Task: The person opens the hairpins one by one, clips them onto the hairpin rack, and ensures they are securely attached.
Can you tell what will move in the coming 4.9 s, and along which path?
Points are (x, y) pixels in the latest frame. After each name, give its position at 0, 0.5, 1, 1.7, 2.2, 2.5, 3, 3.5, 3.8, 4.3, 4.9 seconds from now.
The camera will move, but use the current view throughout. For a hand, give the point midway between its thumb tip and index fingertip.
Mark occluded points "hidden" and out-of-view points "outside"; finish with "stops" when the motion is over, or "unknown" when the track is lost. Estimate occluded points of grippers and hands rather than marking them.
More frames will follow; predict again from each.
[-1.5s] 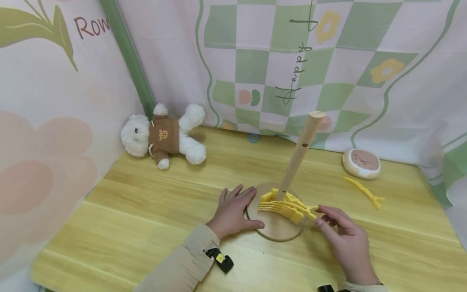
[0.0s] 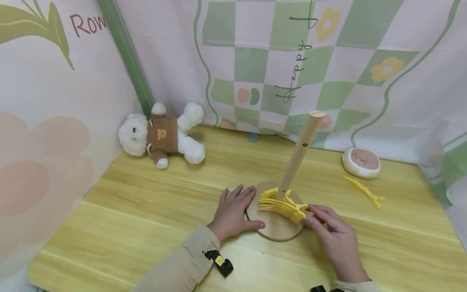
right hand: (318, 212) (316, 212) (314, 212) (315, 212) (315, 211) (314, 210) (314, 209) (337, 202) (351, 200) (363, 200) (386, 194)

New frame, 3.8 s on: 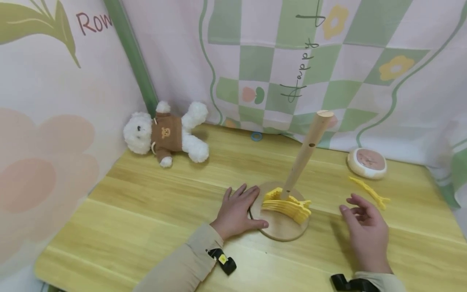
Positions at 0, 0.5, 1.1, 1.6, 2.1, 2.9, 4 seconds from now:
yellow hair clip: (369, 191) (369, 191) (369, 191) (369, 191) (359, 199) (373, 198) (342, 211)
right hand: (356, 201) (369, 201) (392, 196) (392, 200) (388, 203) (382, 207) (365, 207)

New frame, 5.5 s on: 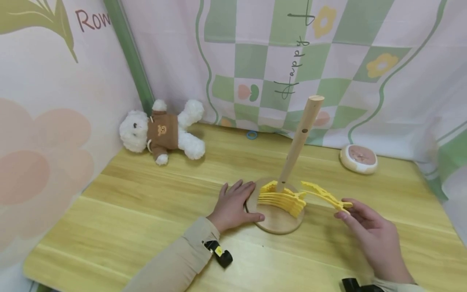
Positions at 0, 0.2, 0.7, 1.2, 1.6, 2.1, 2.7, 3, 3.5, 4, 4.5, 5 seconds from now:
yellow hair clip: (325, 195) (325, 194) (308, 194) (302, 193) (296, 192) (296, 191) (295, 192) (294, 191) (291, 190) stops
right hand: (351, 208) (350, 208) (333, 206) (326, 200) (320, 199) (320, 197) (317, 197) (316, 196) (312, 194) (309, 193) (310, 195) (310, 198)

